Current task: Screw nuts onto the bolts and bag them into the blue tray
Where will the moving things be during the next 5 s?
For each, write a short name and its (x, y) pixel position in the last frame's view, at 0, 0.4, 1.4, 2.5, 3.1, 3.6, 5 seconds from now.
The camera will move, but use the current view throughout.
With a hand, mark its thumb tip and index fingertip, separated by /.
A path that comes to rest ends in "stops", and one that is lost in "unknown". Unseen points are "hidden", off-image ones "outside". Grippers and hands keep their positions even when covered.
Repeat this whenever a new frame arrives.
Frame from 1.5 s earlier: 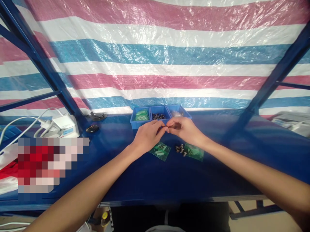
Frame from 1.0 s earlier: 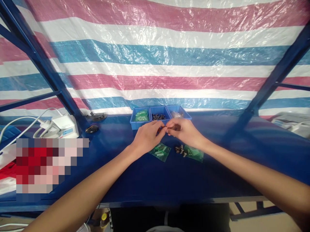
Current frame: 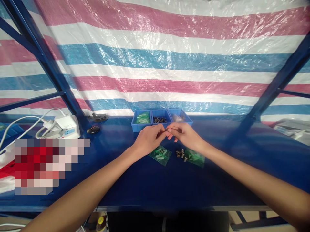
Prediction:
small green plastic bag of bolts: (161, 155) (161, 155) (161, 155) (161, 155) (161, 155) (161, 155) (165, 143)
small metal bolt with nut: (167, 130) (166, 130) (167, 130) (166, 130) (166, 130) (165, 119) hidden
left hand: (167, 133)/(162, 137) (165, 129)/(167, 130) (167, 129)/(164, 138) (166, 130)/(163, 134) (166, 129)/(165, 135) (161, 142)/(159, 139) (166, 142)/(162, 141)
right hand: (166, 129)/(166, 134) (164, 132)/(166, 138) (167, 131)/(167, 132) (169, 131)/(164, 131) (170, 131)/(168, 133) (168, 119)/(166, 120) (169, 143)/(165, 139)

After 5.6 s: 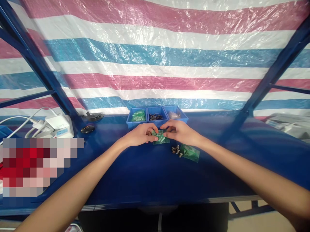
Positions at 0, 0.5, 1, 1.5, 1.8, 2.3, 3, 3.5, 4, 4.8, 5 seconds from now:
small green plastic bag of bolts: (161, 137) (163, 137) (163, 135) (160, 131) (160, 130) (160, 130) (160, 130) (158, 126) (162, 129) (142, 113) (139, 116)
left hand: (160, 139)/(158, 135) (159, 134)/(160, 135) (161, 134)/(158, 134) (164, 141)/(160, 130) (160, 133)/(159, 131) (161, 127)/(158, 124) (160, 130)/(159, 122) (157, 129)/(162, 122) (162, 136)/(167, 128) (137, 111)/(141, 107) (131, 113)/(134, 112)
right hand: (164, 135)/(160, 130) (164, 134)/(162, 130) (163, 132)/(164, 131) (164, 130)/(164, 129) (165, 131)/(162, 129) (162, 130)/(168, 134) (164, 130)/(164, 124) (163, 127)/(163, 125) (165, 125)/(166, 123) (145, 108)/(146, 107) (139, 111)/(140, 110)

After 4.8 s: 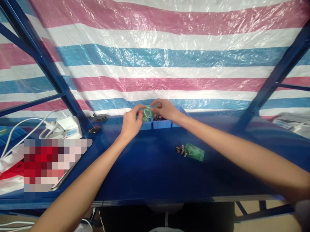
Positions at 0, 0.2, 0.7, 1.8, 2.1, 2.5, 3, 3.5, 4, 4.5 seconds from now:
handful of black nuts: hidden hidden hidden (179, 148) (179, 146) (173, 131) (167, 133) (167, 132) hidden hidden
left hand: (143, 111)/(146, 107) (136, 114)/(139, 112) (137, 117)/(139, 116) (165, 135)/(168, 134) (166, 136)/(169, 136) (170, 139)/(168, 138) (168, 137)/(166, 137) (168, 134)/(163, 136) (164, 130)/(165, 128) (167, 128)/(163, 135)
right hand: (150, 109)/(150, 108) (144, 112)/(144, 111) (144, 111)/(144, 112) (182, 147)/(183, 149) (183, 143)/(182, 147) (177, 131)/(171, 132) (170, 131)/(166, 133) (169, 131)/(166, 133) (166, 130)/(167, 133) (166, 130)/(165, 130)

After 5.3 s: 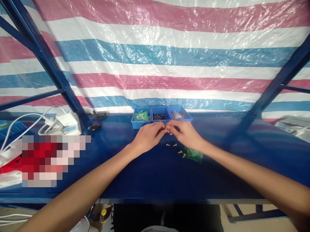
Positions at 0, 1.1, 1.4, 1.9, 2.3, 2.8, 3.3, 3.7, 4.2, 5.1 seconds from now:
small silver bolt: (168, 145) (168, 145) (168, 145) (167, 144) (167, 143) (167, 141) (167, 140) (167, 134) (166, 131) (167, 129)
left hand: (166, 130)/(164, 132) (162, 133)/(162, 135) (163, 133)/(162, 136) (162, 134)/(162, 136) (162, 134)/(162, 137) (163, 135)/(162, 138) (162, 135)/(162, 138) (167, 138)/(162, 138) (167, 132)/(163, 136) (167, 131)/(165, 132)
right hand: (168, 126)/(167, 132) (170, 133)/(168, 136) (169, 135)/(168, 140) (170, 147)/(170, 149) (169, 146)/(171, 149) (168, 145)/(171, 148) (169, 141)/(169, 145) (167, 134)/(167, 139) (170, 132)/(167, 134) (169, 128)/(169, 133)

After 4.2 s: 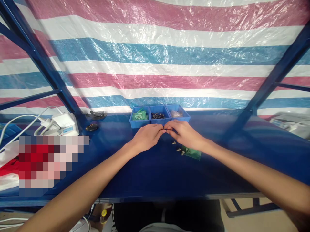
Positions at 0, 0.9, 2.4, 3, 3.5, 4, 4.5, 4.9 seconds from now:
small silver bolt: (165, 130) (165, 128) (165, 126) (164, 127) (165, 126) (162, 113) hidden hidden
left hand: (165, 130)/(161, 135) (165, 130)/(164, 131) (163, 127)/(165, 126) (163, 127)/(162, 131) (162, 129)/(163, 131) (159, 130)/(159, 132) (160, 131)/(161, 132) (162, 133)/(162, 134)
right hand: (168, 130)/(165, 132) (167, 127)/(167, 132) (167, 127)/(167, 131) (166, 129)/(165, 129) (167, 129)/(165, 128) (165, 113)/(162, 112) (171, 137)/(169, 138) (174, 139)/(176, 144)

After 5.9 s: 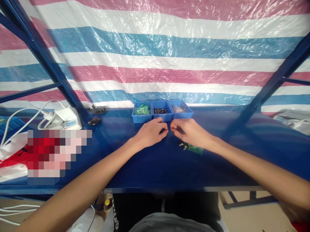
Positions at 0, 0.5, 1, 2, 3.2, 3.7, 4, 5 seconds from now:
small silver bolt: (171, 129) (168, 129) (168, 127) (169, 126) stops
left hand: (168, 131)/(166, 132) (168, 131)/(164, 132) (167, 129)/(166, 130) (168, 121)/(163, 128) (170, 127)/(168, 126) stops
right hand: (174, 130)/(173, 132) (171, 130)/(170, 132) (170, 129)/(174, 130) (170, 128)/(172, 132) (171, 124)/(174, 133) (172, 124)/(173, 129) (173, 124)/(171, 124) (170, 126)/(171, 129)

